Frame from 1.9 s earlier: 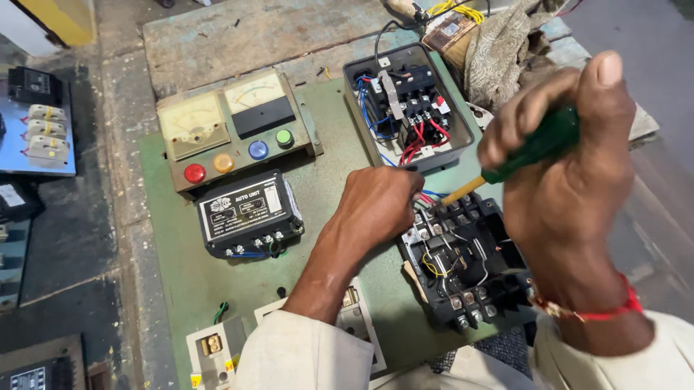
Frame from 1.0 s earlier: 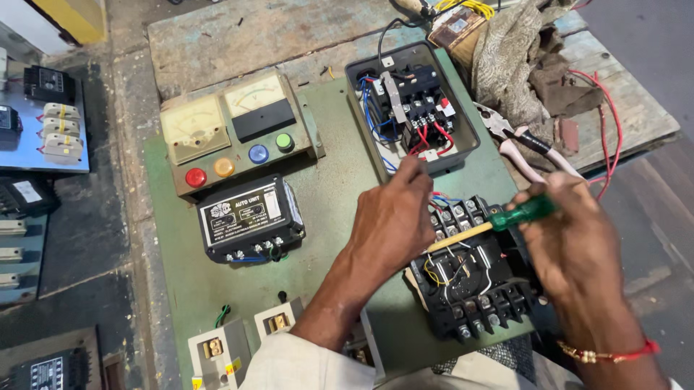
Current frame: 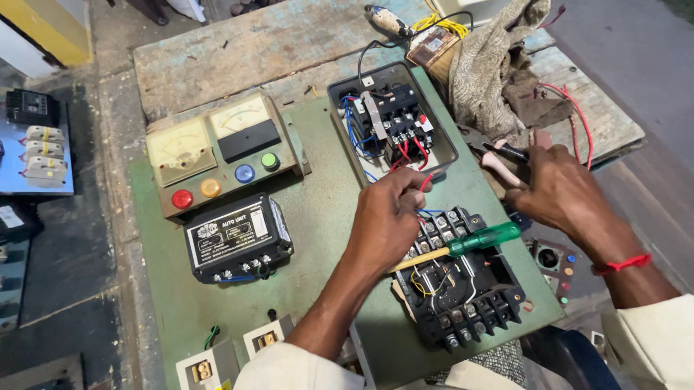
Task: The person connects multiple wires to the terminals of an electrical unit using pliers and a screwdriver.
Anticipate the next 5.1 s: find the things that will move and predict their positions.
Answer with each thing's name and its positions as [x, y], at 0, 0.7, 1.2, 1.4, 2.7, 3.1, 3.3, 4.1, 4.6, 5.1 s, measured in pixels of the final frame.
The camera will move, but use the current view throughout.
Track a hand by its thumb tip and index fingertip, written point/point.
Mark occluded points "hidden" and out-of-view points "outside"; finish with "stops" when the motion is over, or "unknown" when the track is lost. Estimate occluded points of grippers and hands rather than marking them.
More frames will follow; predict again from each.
pink-handled pliers: [501, 158] [536, 170] [462, 178] [460, 179] [491, 170] [567, 174] [556, 178] [480, 184] [469, 185] [470, 184]
short red wire: [425, 183] [416, 165] [419, 171] [418, 173] [420, 177] [420, 172] [423, 174] [424, 179] hidden hidden
left hand: [416, 194]/[427, 186] [415, 176]/[430, 170] [416, 185]/[430, 171] [416, 181]/[430, 170] [423, 181]/[432, 186] [418, 181]/[433, 180] [422, 181]/[432, 177] [421, 190]/[433, 176] [419, 194]/[435, 180] [421, 188]/[433, 185]
right hand: [514, 194]/[533, 166] [523, 220]/[533, 190] [502, 210]/[484, 144] [494, 204]/[482, 145] [505, 209]/[513, 201] [567, 170]/[541, 174] [559, 187]/[529, 185] [506, 215]/[486, 152] [490, 205]/[479, 154] [481, 203]/[485, 168]

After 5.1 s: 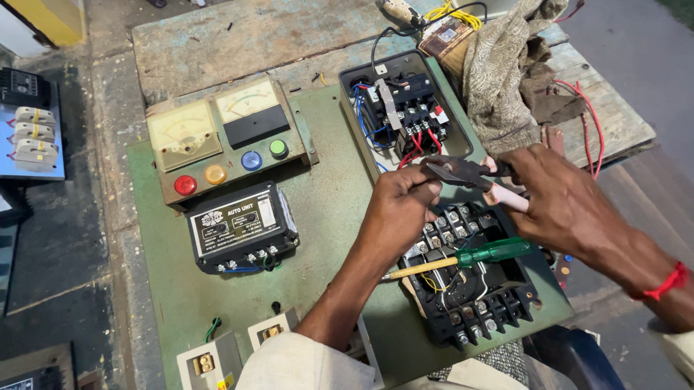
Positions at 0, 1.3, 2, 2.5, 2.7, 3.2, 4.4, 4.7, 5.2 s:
green-handled screwdriver with yellow shaft: [457, 260] [473, 263] [339, 220] [346, 236] stops
pink-handled pliers: [490, 181] [567, 193] [542, 212] [523, 228] [518, 229] [488, 198] [484, 199] [496, 208] [484, 196]
short red wire: hidden [423, 208] [423, 208] [428, 213] [426, 194] [434, 177] hidden hidden hidden
left hand: [438, 184]/[451, 182] [439, 292]/[448, 254] [331, 246]/[327, 228] [413, 234]/[425, 216] [418, 201]/[431, 194] [432, 193]/[448, 181] [429, 191]/[439, 177] [438, 203]/[440, 182] [433, 191]/[443, 179]
right hand: [498, 201]/[504, 166] [559, 204]/[548, 210] [541, 248]/[535, 223] [538, 281]/[521, 232] [541, 275]/[529, 221] [514, 246]/[511, 169] [515, 253]/[511, 208] [516, 268]/[502, 224] [507, 234]/[491, 183]

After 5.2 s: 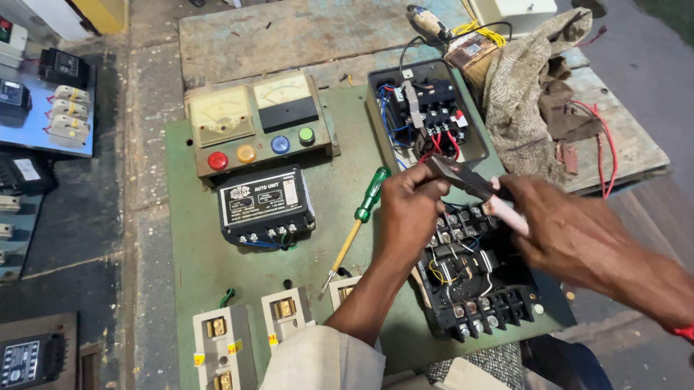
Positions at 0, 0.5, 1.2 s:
pink-handled pliers: [491, 197] [488, 179] [498, 213]
right hand: [510, 234]/[499, 186] [503, 195]/[493, 143] [503, 262]/[498, 220]

